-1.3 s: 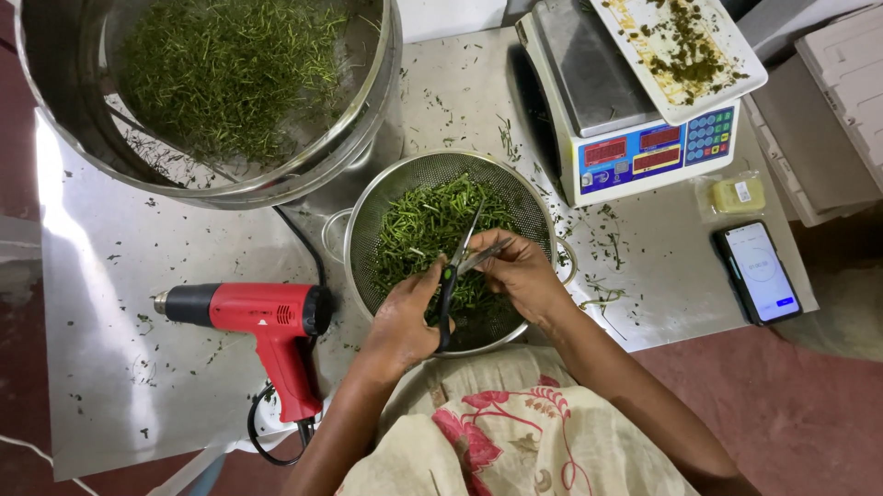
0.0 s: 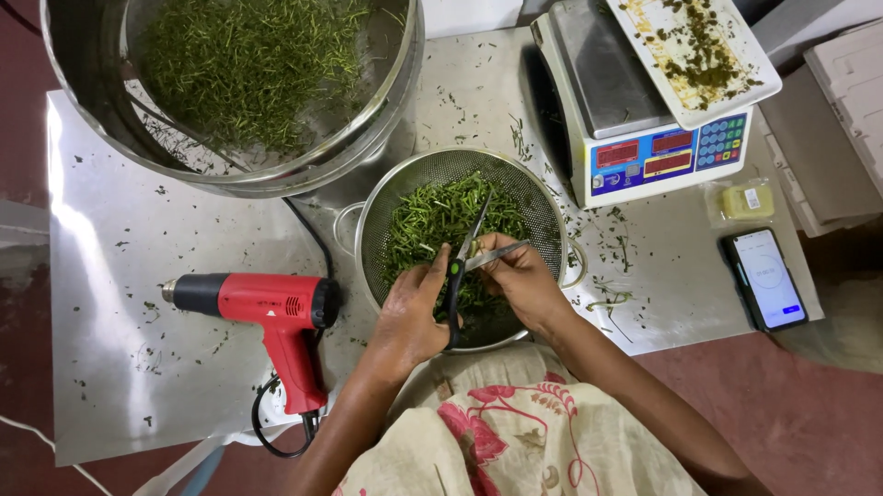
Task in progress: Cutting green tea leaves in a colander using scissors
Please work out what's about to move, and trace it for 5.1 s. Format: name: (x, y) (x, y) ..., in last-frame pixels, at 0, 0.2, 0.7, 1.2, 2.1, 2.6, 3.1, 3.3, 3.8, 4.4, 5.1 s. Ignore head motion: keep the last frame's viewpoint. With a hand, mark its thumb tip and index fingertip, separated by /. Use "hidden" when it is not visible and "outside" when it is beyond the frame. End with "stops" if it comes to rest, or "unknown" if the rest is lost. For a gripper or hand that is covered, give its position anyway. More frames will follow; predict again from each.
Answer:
black-handled scissors: (458, 267) (459, 266) (459, 266) (458, 274) (418, 274) (419, 273) (421, 272) (422, 270) (448, 274) (459, 278) (464, 285)
small green tea sprig: hidden hidden hidden hidden hidden hidden hidden hidden (481, 248) (478, 265) (482, 271)
left hand: (456, 318)/(445, 246) (460, 316)/(446, 245) (461, 308)/(457, 251) (460, 312)/(458, 262) (434, 315)/(431, 254) (432, 310)/(433, 259) (432, 308)/(433, 256) (433, 309)/(434, 259) (450, 326)/(439, 259) (454, 326)/(449, 257) (465, 332)/(461, 263)
right hand: (474, 253)/(477, 258) (475, 253)/(475, 255) (472, 249)/(470, 256) (475, 249)/(480, 257) (484, 251)/(486, 239) (488, 254)/(486, 230) (477, 246)/(478, 235) (480, 244)/(480, 234) (481, 251)/(482, 244) (478, 269)/(477, 262) (479, 280)/(487, 271)

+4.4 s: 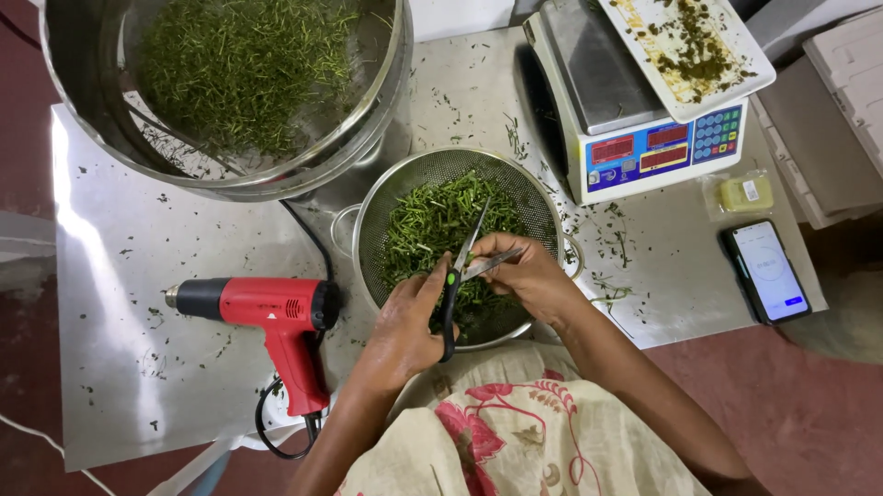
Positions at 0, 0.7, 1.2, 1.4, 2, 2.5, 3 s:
black-handled scissors: (454, 276) (459, 282) (466, 290) (465, 289) (443, 272) (442, 260) (442, 261)
small green tea sprig: (473, 262) (477, 268) (485, 274) (483, 271) (506, 246) hidden hidden
left hand: (450, 323)/(444, 255) (460, 329)/(455, 261) (459, 340)/(468, 272) (459, 336)/(468, 274) (457, 312)/(451, 262) (454, 306)/(447, 246) (454, 302)/(441, 252)
right hand: (472, 267)/(472, 259) (474, 277)/(482, 268) (481, 286)/(491, 274) (482, 280)/(491, 271) (506, 245)/(511, 236) (515, 262)/(507, 258) (485, 261)/(476, 249)

